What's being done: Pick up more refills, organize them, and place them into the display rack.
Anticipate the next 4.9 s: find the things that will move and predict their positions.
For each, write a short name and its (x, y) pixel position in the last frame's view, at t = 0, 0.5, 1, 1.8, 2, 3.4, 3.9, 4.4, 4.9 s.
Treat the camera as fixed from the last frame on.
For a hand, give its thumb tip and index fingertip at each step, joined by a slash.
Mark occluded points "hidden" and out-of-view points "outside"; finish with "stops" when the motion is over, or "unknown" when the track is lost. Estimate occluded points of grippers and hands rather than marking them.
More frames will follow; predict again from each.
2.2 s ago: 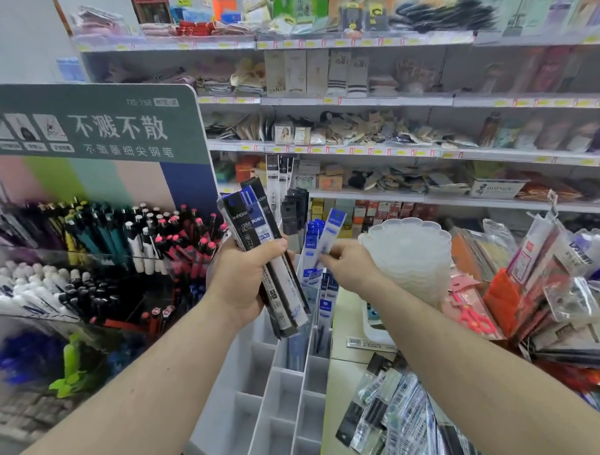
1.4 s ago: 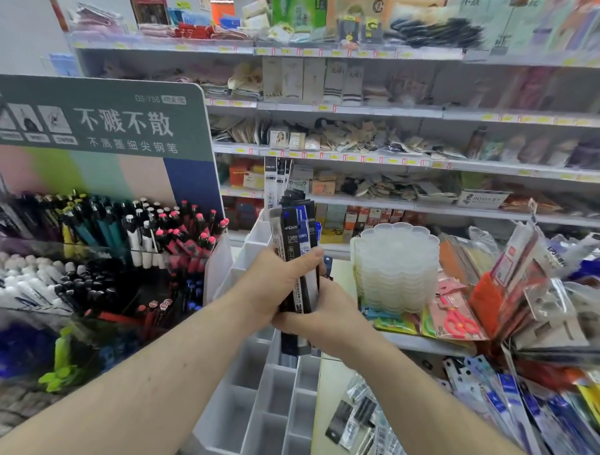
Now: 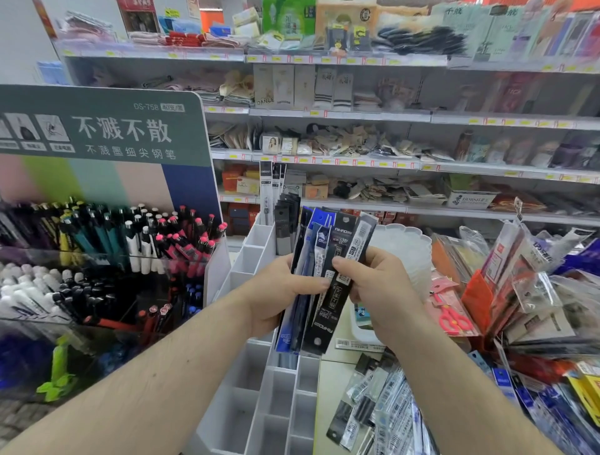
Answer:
bunch of assorted refill packets: (307, 281) (302, 272) (300, 268) (295, 266) (295, 264) (249, 242) (251, 241) (262, 241) (297, 272)
black and gray refill packet: (346, 272) (372, 261) (362, 255) (347, 257) (338, 256) (343, 210) (295, 219) (292, 226) hidden
black and gray refill packet: (328, 283) (320, 272) (317, 266) (321, 267) (321, 262) (339, 208) (292, 218) (290, 226) hidden
white refill packets with navy tops: hidden (302, 277) (299, 274) (306, 273) (303, 273) (264, 244) (266, 247) (276, 248) (311, 277)
left hand: (328, 288)/(334, 272) (313, 279)/(315, 264) (315, 271)/(311, 255) (320, 267)/(308, 252) (328, 272)/(318, 261) (271, 231)/(268, 225) (274, 232)/(271, 224) (287, 237)/(283, 227) (319, 279)/(323, 254)
right hand: (335, 263)/(330, 260) (367, 241)/(355, 240) (367, 283)/(335, 254) (319, 269)/(314, 265) (329, 274)/(311, 265) (342, 207)/(340, 210) (294, 214)/(290, 216) (293, 241)/(295, 246) (300, 254)/(302, 255)

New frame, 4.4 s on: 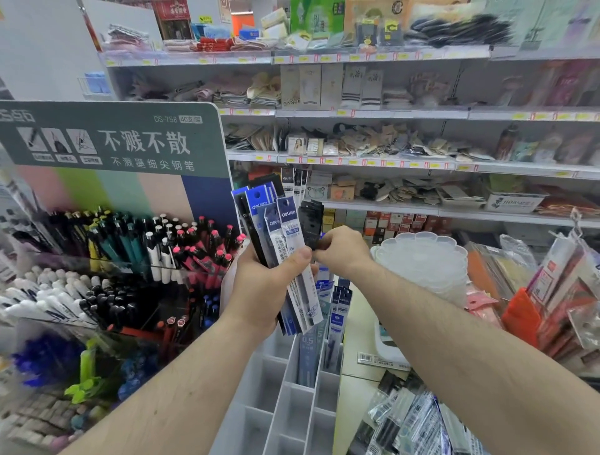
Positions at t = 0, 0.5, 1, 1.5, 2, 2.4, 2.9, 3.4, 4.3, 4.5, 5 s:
bunch of assorted refill packets: (279, 255) (316, 288) (316, 290) (313, 293) (312, 297) (313, 296) (312, 289) (306, 281) (313, 293) (313, 296) (318, 296)
white refill packets with navy tops: (294, 264) (332, 299) (343, 303) (345, 304) (364, 293) (358, 301) (354, 291) (406, 283) (342, 343) stops
dark blue refill packet: hidden hidden (311, 299) (318, 303) (317, 306) (314, 304) (317, 299) (310, 291) (316, 299) (316, 303) (343, 305)
left hand: (306, 251)/(302, 241) (339, 299)/(345, 270) (335, 288)/(337, 272) (343, 286)/(341, 278) (350, 302)/(342, 283) (344, 303)/(338, 278) (342, 299)/(335, 273) (333, 279)/(326, 271) (340, 282)/(335, 280) (346, 290)/(335, 286) (340, 293)/(348, 278)
right hand: (314, 251)/(316, 256) (319, 271)/(321, 271) (348, 268)/(347, 274) (348, 273)/(341, 275) (364, 258)/(358, 263) (354, 263)/(360, 271) (339, 261)/(342, 255) (398, 279)/(398, 278) (354, 325)/(348, 319) (368, 283)/(365, 280) (353, 278)/(354, 280)

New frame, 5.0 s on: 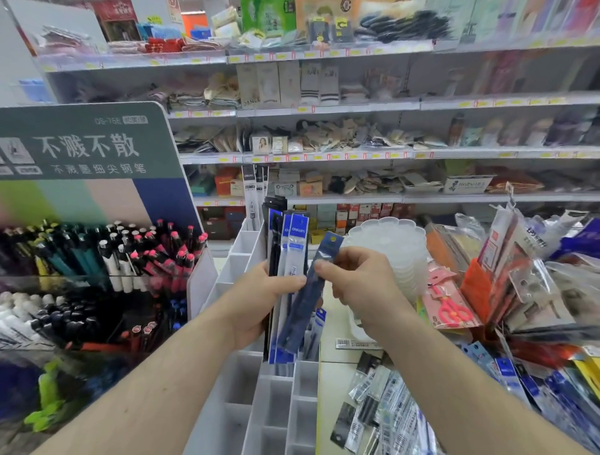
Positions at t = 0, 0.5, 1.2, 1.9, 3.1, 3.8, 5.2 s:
bunch of assorted refill packets: (286, 286) (271, 272) (280, 281) (283, 284) (287, 284) (287, 284) (290, 275)
dark blue refill packet: (310, 292) (339, 254) hidden hidden hidden hidden hidden
bunch of blue and clear refill packets: (292, 286) (278, 272) (285, 281) (323, 280) (338, 280) (326, 288) (336, 277)
left hand: (307, 281)/(313, 266) (288, 259)/(296, 252) (304, 271)/(302, 264) (300, 278)/(308, 266) (301, 273)/(303, 264) (303, 270)/(307, 261) (306, 277)/(303, 261)
right hand: (317, 265)/(318, 266) (348, 240)/(346, 240) (330, 262)/(326, 258) (320, 246)/(311, 252) (330, 248)/(323, 248) (308, 259)/(306, 255) (347, 226)/(321, 254)

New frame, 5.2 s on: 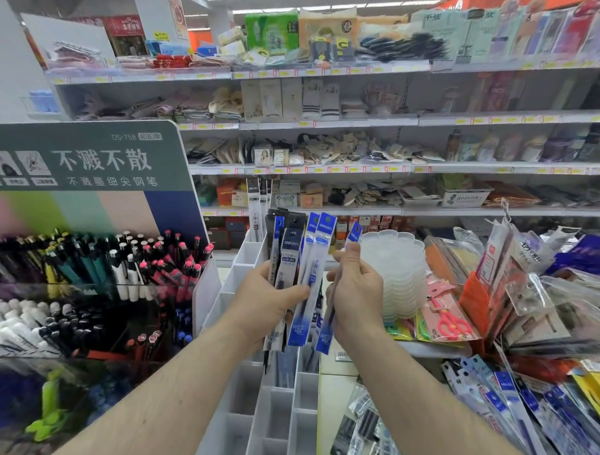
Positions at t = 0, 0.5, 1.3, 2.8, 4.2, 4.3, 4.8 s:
bunch of assorted refill packets: (292, 286) (289, 292) (254, 273) (289, 302) (285, 282) (297, 293) (279, 289)
bunch of blue and clear refill packets: (337, 288) (321, 286) (301, 258) hidden hidden (289, 257) (289, 257)
bunch of black and gray refill packets: hidden hidden hidden (322, 278) (326, 295) (321, 291) (314, 279)
left hand: (309, 288)/(306, 272) (316, 302)/(315, 287) (280, 259)/(276, 251) (307, 296)/(317, 293) (324, 285)/(308, 276) (338, 317)/(321, 282) (313, 291)/(313, 279)
right hand: (349, 238)/(323, 265) (328, 245)/(309, 256) (298, 256)/(298, 263) (321, 260)/(317, 267) (332, 268)/(332, 270) (326, 266)/(327, 265) (306, 271)/(309, 275)

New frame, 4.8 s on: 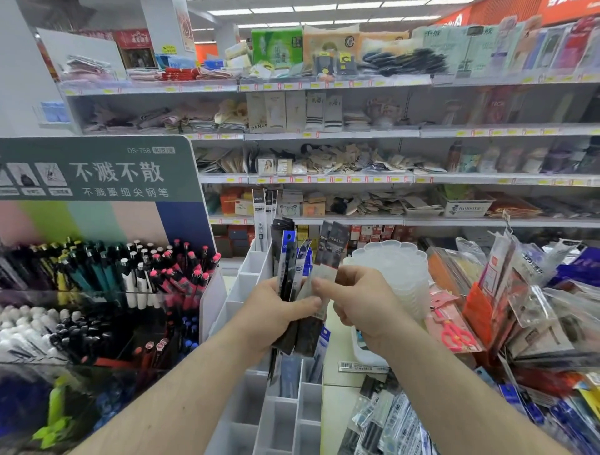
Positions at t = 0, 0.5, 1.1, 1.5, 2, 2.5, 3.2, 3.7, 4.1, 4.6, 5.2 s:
bunch of assorted refill packets: (285, 298) (278, 297) (278, 299) (283, 299) (290, 302) (228, 280) (245, 284) (246, 285) stops
bunch of black and gray refill packets: (319, 289) (319, 285) (317, 288) (317, 289) (324, 282) (346, 244) (290, 235) (280, 243) (281, 238) (278, 236) (281, 243)
left hand: (318, 301)/(318, 289) (310, 295)/(314, 280) (313, 290)/(311, 283) (316, 284)/(319, 287) (319, 306)/(322, 308) (242, 257)/(249, 251) (260, 265)/(268, 259) (262, 266)/(271, 260) stops
right hand: (312, 280)/(314, 285) (316, 280)/(315, 275) (315, 280)/(316, 277) (311, 285)/(313, 284) (317, 280)/(315, 274) (348, 236)/(348, 239) (288, 228)/(292, 231) (287, 243)/(287, 242) (285, 269)/(282, 268) (282, 225)/(280, 233) (286, 249)/(286, 254)

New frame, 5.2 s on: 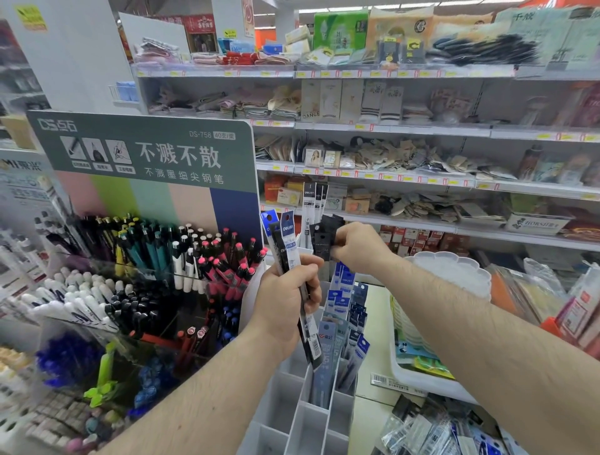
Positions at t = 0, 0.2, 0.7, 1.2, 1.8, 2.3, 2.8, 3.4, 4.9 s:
bunch of assorted refill packets: (295, 287) (295, 287) (296, 287) (299, 289) (299, 287) (298, 285) (298, 287) (298, 288) (356, 307)
left hand: (312, 270)/(322, 265) (311, 270)/(322, 265) (313, 272)/(324, 266) (314, 271)/(325, 267) (316, 272)/(325, 267) (316, 273)/(327, 268) (315, 272)/(325, 268) (314, 275)/(326, 265) (362, 311)/(375, 310)
right hand: (332, 249)/(331, 254) (331, 259)/(335, 265) (320, 255)/(318, 240) (316, 253)/(320, 256) (318, 246)/(313, 244) (320, 250)/(318, 244) (347, 240)/(330, 223) (332, 249)/(333, 248) (370, 275)/(374, 272)

